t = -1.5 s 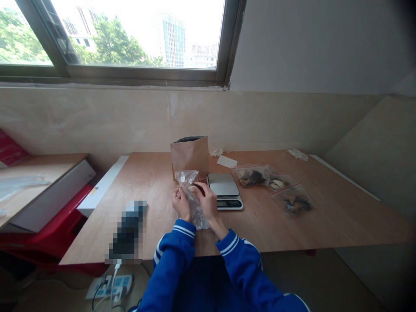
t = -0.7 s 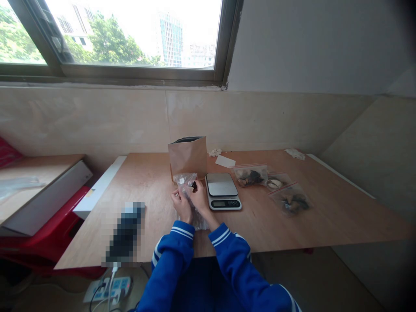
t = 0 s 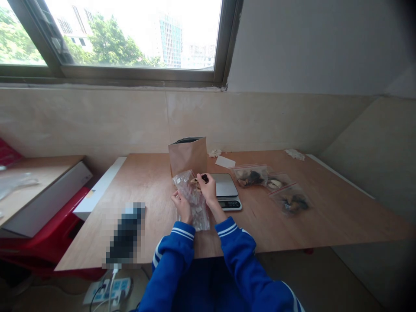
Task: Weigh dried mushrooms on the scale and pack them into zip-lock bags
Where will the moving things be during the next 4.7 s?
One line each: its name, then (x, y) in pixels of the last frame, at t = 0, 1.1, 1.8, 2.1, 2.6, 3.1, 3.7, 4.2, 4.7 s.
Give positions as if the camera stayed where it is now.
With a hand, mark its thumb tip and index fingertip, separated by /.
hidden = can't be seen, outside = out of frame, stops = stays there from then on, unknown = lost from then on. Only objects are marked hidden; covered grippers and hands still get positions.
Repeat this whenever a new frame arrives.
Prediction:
clear zip-lock bag: hidden (190, 186) (189, 186) (189, 186) (189, 186) (190, 184) (207, 185) (190, 205) (192, 206)
dark dried mushroom pieces: (202, 179) (187, 133) (188, 139) (189, 139) (191, 140) hidden hidden hidden hidden
smartphone with charging cable: (127, 234) (127, 234) (127, 234) (127, 234) (127, 234) (127, 234) (127, 234) (127, 234) (128, 225)
right hand: (198, 173)/(199, 178) (180, 132)/(183, 136) (182, 140)/(182, 141) (182, 142)/(181, 140) (186, 141)/(182, 140) (196, 149)/(191, 147) (220, 171)/(215, 177) (192, 203)/(197, 197) (264, 193)/(269, 191)

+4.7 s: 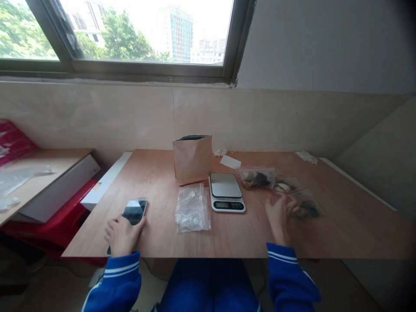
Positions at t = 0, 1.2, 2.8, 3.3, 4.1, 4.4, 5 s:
clear zip-lock bag: (303, 206) hidden (211, 194) (227, 187) (193, 189) stops
smartphone with charging cable: (131, 219) (128, 223) (123, 227) stops
left hand: (142, 216)/(120, 219) (138, 221)/(115, 219) (216, 204)/(216, 215) (194, 196)/(200, 206) (184, 185)/(197, 182) (188, 186)/(191, 181) (183, 187)/(189, 183)

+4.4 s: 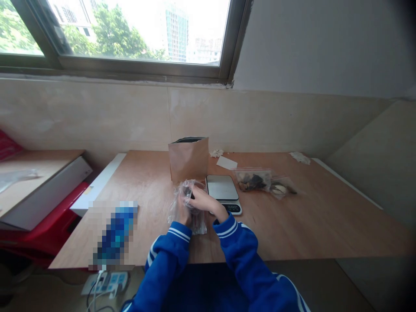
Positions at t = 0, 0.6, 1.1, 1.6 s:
dark dried mushroom pieces: hidden (195, 195) (205, 159) (185, 137)
right hand: (184, 200)/(181, 190) (189, 200)/(184, 193) (204, 157)/(203, 153) (185, 138)/(181, 134)

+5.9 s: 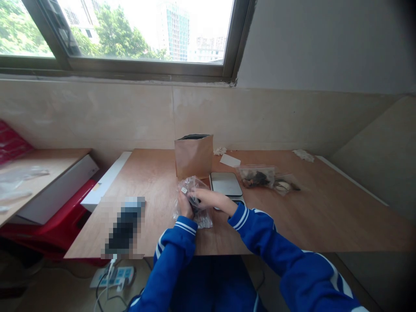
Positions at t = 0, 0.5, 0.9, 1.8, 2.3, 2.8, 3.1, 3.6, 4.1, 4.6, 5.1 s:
clear zip-lock bag: (191, 193) (192, 193) (194, 193) (196, 192) (196, 191) (197, 196) (202, 197) (195, 204) (196, 207) (181, 201) (174, 199)
zip-lock bag for mixed mushrooms: (285, 185) (285, 185) (285, 185) (285, 185) (285, 185) (285, 185) (285, 185) (285, 185) (290, 185) (302, 217) (236, 221)
dark dried mushroom pieces: hidden hidden (205, 176) (198, 137) hidden hidden hidden hidden hidden hidden hidden

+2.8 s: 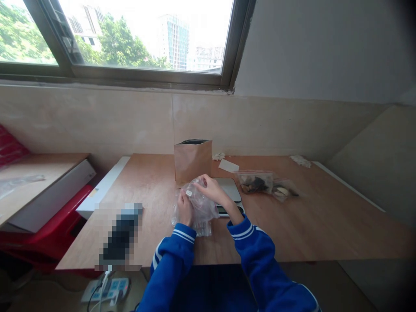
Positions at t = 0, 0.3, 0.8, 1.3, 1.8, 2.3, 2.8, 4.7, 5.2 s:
clear zip-lock bag: (196, 202) (201, 203) (193, 211) (193, 214) (178, 207) (169, 205) stops
zip-lock bag for mixed mushrooms: (283, 192) (283, 192) (283, 192) (289, 191) (301, 224) (236, 228) (213, 205) (193, 197) (193, 197)
left hand: (184, 189)/(191, 192) (190, 186)/(193, 191) (179, 192)/(182, 194) (186, 195)/(185, 189) (196, 210)/(193, 198) (227, 219)/(223, 225) (208, 208)/(210, 208) (186, 193)/(193, 195) (186, 193)/(193, 196)
right hand: (195, 181)/(198, 180) (209, 182)/(209, 185) (230, 199)/(230, 195) (286, 199)/(285, 193) (323, 212)/(324, 210) (245, 206)/(249, 203) (214, 212)/(211, 213) (194, 211)/(184, 189) (190, 207)/(187, 198)

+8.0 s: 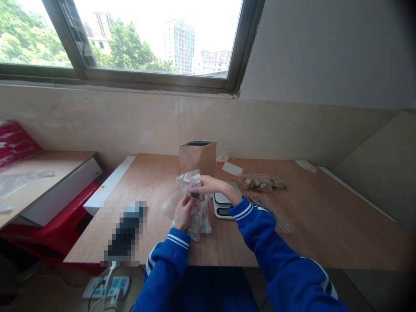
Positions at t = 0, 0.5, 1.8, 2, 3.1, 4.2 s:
zip-lock bag for mixed mushrooms: (190, 189) (190, 197) (187, 190) (187, 190) (202, 193) (190, 214)
brown dried mushroom pieces: (194, 196) hidden (210, 132) (196, 135) hidden hidden
left hand: (196, 198)/(195, 192) (196, 198)/(192, 193) (187, 195)/(184, 196) (187, 195)/(184, 196) (195, 198)/(195, 197) (170, 199)/(170, 193)

